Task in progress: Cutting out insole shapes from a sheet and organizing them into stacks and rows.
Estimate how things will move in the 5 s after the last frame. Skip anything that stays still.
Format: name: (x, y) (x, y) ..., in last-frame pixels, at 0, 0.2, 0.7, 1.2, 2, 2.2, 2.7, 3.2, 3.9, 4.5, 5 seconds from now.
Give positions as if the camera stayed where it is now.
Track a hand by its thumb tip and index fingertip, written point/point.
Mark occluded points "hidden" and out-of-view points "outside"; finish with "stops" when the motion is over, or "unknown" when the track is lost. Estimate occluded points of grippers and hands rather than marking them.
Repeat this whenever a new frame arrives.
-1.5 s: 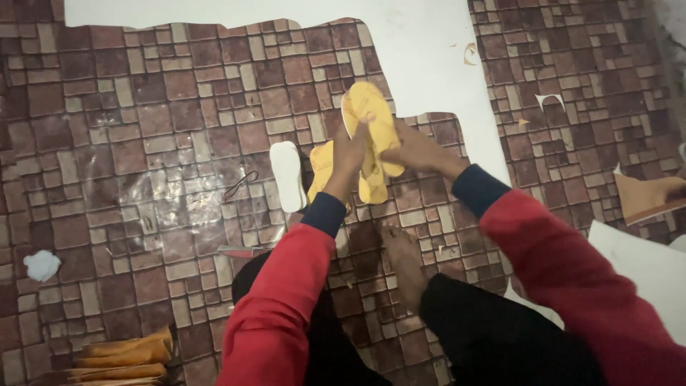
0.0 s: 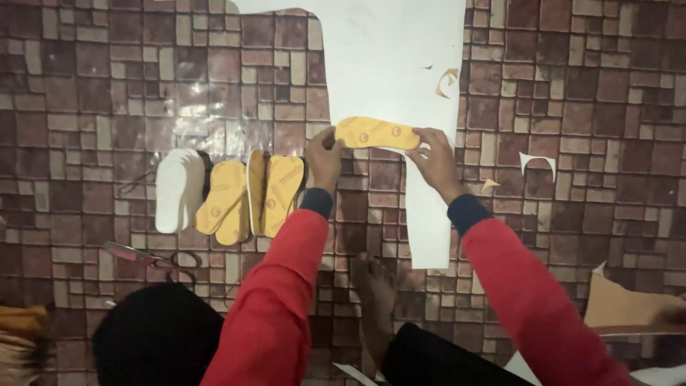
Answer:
yellow printed insole: (256, 192) (256, 192) (256, 192) (256, 192) (256, 192) (256, 192) (256, 192) (265, 174) (371, 116) (377, 96) (377, 99)
left hand: (343, 140)/(333, 126) (342, 138)/(332, 124) (342, 139)/(332, 129) (342, 139)/(335, 129) (342, 137)/(336, 128) (343, 138)/(336, 129) (305, 165)/(283, 149) (265, 185)/(263, 174) (321, 128)/(313, 116) (340, 104)/(333, 90) (338, 105)/(334, 97)
right hand: (408, 152)/(416, 128) (408, 150)/(413, 129) (409, 148)/(412, 130) (409, 149)/(413, 132) (409, 150)/(413, 133) (410, 151)/(414, 134) (405, 150)/(404, 130) (308, 163)/(308, 136) (408, 106)/(411, 94) (410, 114)/(415, 89) (409, 118)/(411, 100)

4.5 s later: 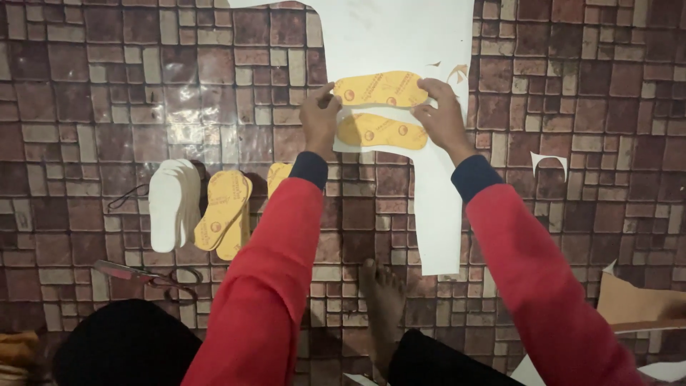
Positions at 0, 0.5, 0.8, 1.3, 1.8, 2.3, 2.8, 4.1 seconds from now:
yellow printed insole: (278, 177) (278, 177) (278, 177) (278, 177) (278, 177) (278, 177) (284, 207) (186, 213)
left hand: (339, 98)/(331, 83) (337, 100)/(333, 92) (338, 99)/(326, 88) (338, 98)/(335, 91) (336, 97)/(333, 89) (335, 96)/(331, 89) (311, 186)/(288, 160) (241, 144)/(245, 120)
right hand: (414, 108)/(419, 81) (414, 112)/(416, 93) (414, 112)/(418, 93) (415, 113)/(418, 93) (414, 113)/(416, 95) (413, 113)/(415, 94) (388, 132)/(383, 112) (265, 236)/(292, 186)

